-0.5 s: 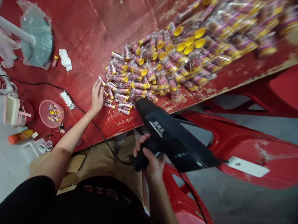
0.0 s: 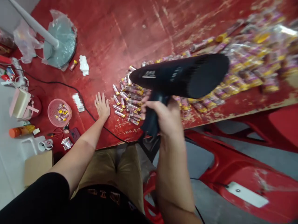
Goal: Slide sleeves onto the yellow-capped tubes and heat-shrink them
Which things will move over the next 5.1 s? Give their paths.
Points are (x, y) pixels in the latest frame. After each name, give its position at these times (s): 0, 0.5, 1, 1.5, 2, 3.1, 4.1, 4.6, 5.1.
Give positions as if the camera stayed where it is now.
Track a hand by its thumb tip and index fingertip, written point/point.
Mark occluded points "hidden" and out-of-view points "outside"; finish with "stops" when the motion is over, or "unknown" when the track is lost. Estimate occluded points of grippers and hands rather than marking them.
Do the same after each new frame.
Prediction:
black heat gun: (175, 80) (159, 60) (203, 145) (285, 159) outside outside outside outside outside
left hand: (107, 101)/(103, 94) (107, 102)/(104, 95) (106, 100)/(102, 93) (101, 92)/(94, 87) (95, 83)/(90, 80) (102, 41)/(89, 47) (102, 40)/(90, 47) (105, 41)/(89, 48) (100, 43)/(92, 50)
right hand: (141, 101)/(144, 99) (140, 89)/(144, 89) (165, 147)/(173, 141) (218, 152)/(226, 145) outside outside outside outside outside

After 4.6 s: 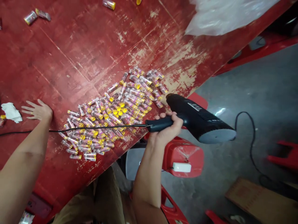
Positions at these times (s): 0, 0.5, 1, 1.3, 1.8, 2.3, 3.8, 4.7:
black heat gun: (195, 118) (196, 96) (175, 86) (166, 83) (144, 95) (180, 121) (142, 122) (98, 117)
right hand: (174, 116)/(175, 115) (173, 98)/(172, 96) (158, 97)/(155, 93) (148, 95)/(148, 92) (132, 110)/(135, 106) (158, 133)/(158, 125) (123, 139)/(127, 129) (91, 139)/(96, 132)

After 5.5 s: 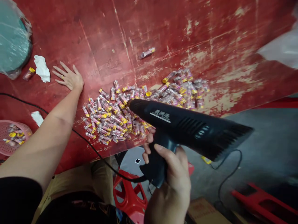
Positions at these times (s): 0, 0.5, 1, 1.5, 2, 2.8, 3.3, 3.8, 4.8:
black heat gun: (179, 128) (201, 131) (201, 177) (171, 188) (162, 186) (150, 194) (154, 195) (164, 195) (147, 183)
pile of yellow-capped sleeved tubes: (130, 114) (130, 114) (130, 114) (130, 114) (130, 114) (130, 114) (142, 108) (143, 108) (142, 111)
left hand: (73, 65)/(59, 63) (73, 65)/(59, 63) (74, 64)/(59, 62) (72, 63)/(57, 60) (84, 109)/(79, 96) (85, 134)/(82, 120) (112, 123)/(115, 121) (126, 123)/(127, 111) (113, 132)/(118, 115)
right hand: (153, 144)/(153, 132) (170, 145)/(172, 134) (169, 181)/(171, 168) (151, 201)/(148, 183) (139, 199)/(142, 182) (129, 204)/(132, 187) (134, 203)/(137, 188) (142, 203)/(147, 189) (133, 195)/(134, 181)

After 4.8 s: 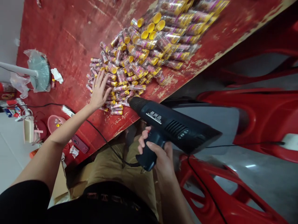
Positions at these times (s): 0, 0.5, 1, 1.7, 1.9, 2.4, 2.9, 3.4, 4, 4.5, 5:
black heat gun: (167, 124) (154, 139) (173, 127) (178, 131) (189, 124) (206, 134) (233, 126) (168, 105) (149, 108) (113, 85) (114, 90)
pile of yellow-capped sleeved tubes: (140, 53) (137, 54) (137, 55) (140, 53) (140, 54) (141, 53) (143, 46) (141, 50) (126, 50) (121, 47) (116, 54)
left hand: (111, 90)/(109, 73) (113, 114)/(104, 97) (127, 105)/(134, 95) (126, 117)/(126, 101) (129, 112)/(132, 101) (133, 94)/(134, 79) (149, 84)/(162, 63) (107, 80)/(109, 68) (94, 95)/(92, 84) (105, 90)/(102, 76) (98, 85)/(97, 73)
right hand: (145, 141)/(147, 129) (136, 152)/(139, 142) (150, 141)/(155, 131) (158, 146)/(158, 135) (163, 139)/(165, 128) (175, 150)/(176, 136) (182, 142)/(189, 127) (146, 126)/(147, 113) (127, 126)/(132, 115) (101, 110)/(107, 99) (104, 112)/(108, 102)

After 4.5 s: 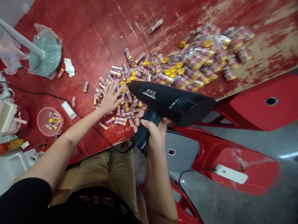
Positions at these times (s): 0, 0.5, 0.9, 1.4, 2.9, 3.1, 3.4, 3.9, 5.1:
black heat gun: (164, 103) (160, 108) (163, 102) (138, 99) (120, 111) (122, 109) (127, 111) (138, 81) (212, 108)
pile of yellow-capped sleeved tubes: (165, 72) (163, 75) (164, 73) (159, 71) hidden (155, 78) (164, 77) stops
left hand: (124, 99)/(124, 85) (117, 92)/(119, 80) (107, 91)/(107, 81) (93, 91)/(87, 82) unknown
right hand: (141, 121)/(145, 112) (139, 123)/(143, 115) (140, 118)/(144, 110) (125, 118)/(127, 109) (111, 131)/(114, 125) (111, 125)/(114, 119) (115, 128)/(118, 124) (125, 104)/(129, 101) (174, 121)/(179, 114)

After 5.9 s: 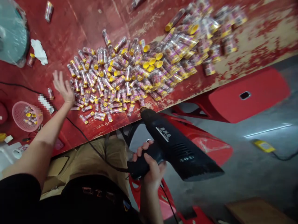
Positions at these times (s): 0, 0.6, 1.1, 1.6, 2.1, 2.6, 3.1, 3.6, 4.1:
black heat gun: (172, 144) (200, 122) (189, 105) (169, 94) (149, 82) (164, 83) (183, 110) (131, 118) (216, 130)
pile of yellow-capped sleeved tubes: (142, 72) (147, 62) (147, 58) (140, 54) (138, 50) (134, 56) (142, 62) stops
left hand: (71, 80)/(66, 71) (150, 83)/(161, 72) (129, 80)/(137, 53) (115, 77)/(113, 45) (113, 77)/(107, 50) (95, 94)/(87, 75) (112, 76)/(112, 59) (95, 92)/(97, 80) (155, 70)/(168, 56)
right hand: (144, 152)/(151, 143) (164, 127)/(173, 118) (156, 116)/(161, 105) (136, 110)/(143, 96) (120, 102)/(128, 90) (133, 100)/(142, 91) (148, 117)/(156, 109) (112, 130)/(114, 125) (168, 129)/(180, 122)

